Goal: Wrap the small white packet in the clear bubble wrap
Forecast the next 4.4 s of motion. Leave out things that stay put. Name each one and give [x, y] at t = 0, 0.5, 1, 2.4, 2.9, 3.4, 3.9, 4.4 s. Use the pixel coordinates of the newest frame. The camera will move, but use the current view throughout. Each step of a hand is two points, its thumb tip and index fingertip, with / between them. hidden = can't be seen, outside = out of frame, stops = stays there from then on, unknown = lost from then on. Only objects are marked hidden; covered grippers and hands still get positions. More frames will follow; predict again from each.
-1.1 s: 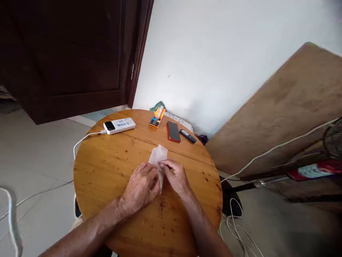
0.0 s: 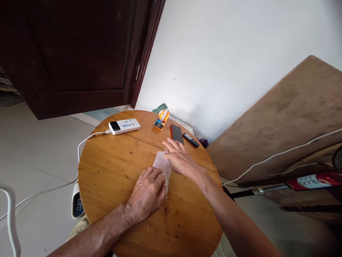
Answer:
right hand: [171, 159]/[166, 161] [181, 159]/[172, 158] [181, 166]/[174, 168] [171, 154]/[170, 155] [172, 153]/[170, 154] [170, 153]/[172, 156] [192, 136]/[191, 129] [170, 153]/[168, 151]

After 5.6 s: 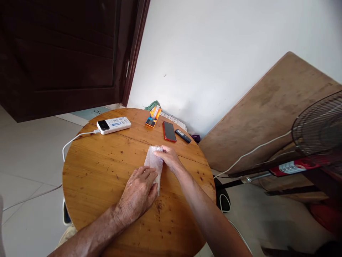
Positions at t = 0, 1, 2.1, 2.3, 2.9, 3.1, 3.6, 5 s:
clear bubble wrap with small white packet inside: [154, 163] [152, 181] [153, 179] [153, 177] [154, 181] stops
left hand: [152, 183]/[160, 176] [145, 181]/[149, 166] [155, 169]/[151, 173] [159, 175]/[154, 174] [160, 177]/[158, 171] [160, 178]/[158, 174] [158, 181]/[155, 162] [155, 178]/[154, 159]
right hand: [154, 152]/[158, 153] [157, 189]/[151, 188] [157, 184]/[159, 161] [157, 180]/[160, 160] [160, 179]/[163, 161] [159, 179]/[161, 162] [161, 177]/[161, 164] [164, 172]/[159, 163]

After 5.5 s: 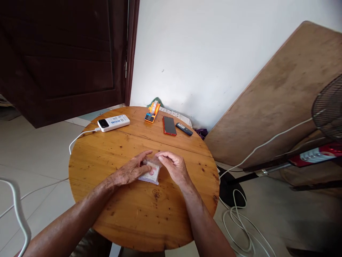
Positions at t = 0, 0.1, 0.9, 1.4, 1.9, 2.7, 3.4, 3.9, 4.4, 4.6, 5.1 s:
left hand: [152, 168]/[153, 152] [152, 168]/[153, 152] [152, 169]/[154, 152] [149, 160]/[145, 151] [151, 164]/[146, 163] [151, 162]/[147, 160] stops
right hand: [159, 156]/[156, 158] [160, 155]/[156, 157] [157, 155]/[158, 149] [156, 153]/[156, 153] [157, 152]/[157, 153] [159, 156]/[157, 160] [159, 152]/[159, 149] [154, 147]/[155, 142] [158, 151]/[154, 149] [156, 153]/[151, 152] [153, 157]/[149, 158]

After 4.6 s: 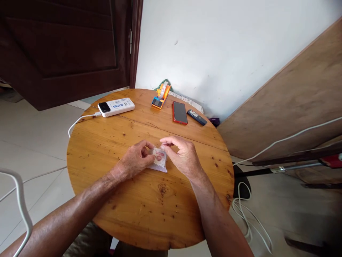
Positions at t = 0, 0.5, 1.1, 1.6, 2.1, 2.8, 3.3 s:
left hand: [155, 156]/[154, 150] [157, 155]/[153, 150] [157, 156]/[154, 151] [158, 155]/[154, 150] [157, 155]/[154, 150] [148, 148]/[147, 142] [152, 151]/[153, 147]
right hand: [165, 145]/[159, 144] [161, 149]/[156, 150] [160, 151]/[155, 154] [166, 145]/[160, 145] [164, 147]/[157, 151] [173, 154]/[166, 144] [162, 163]/[156, 149]

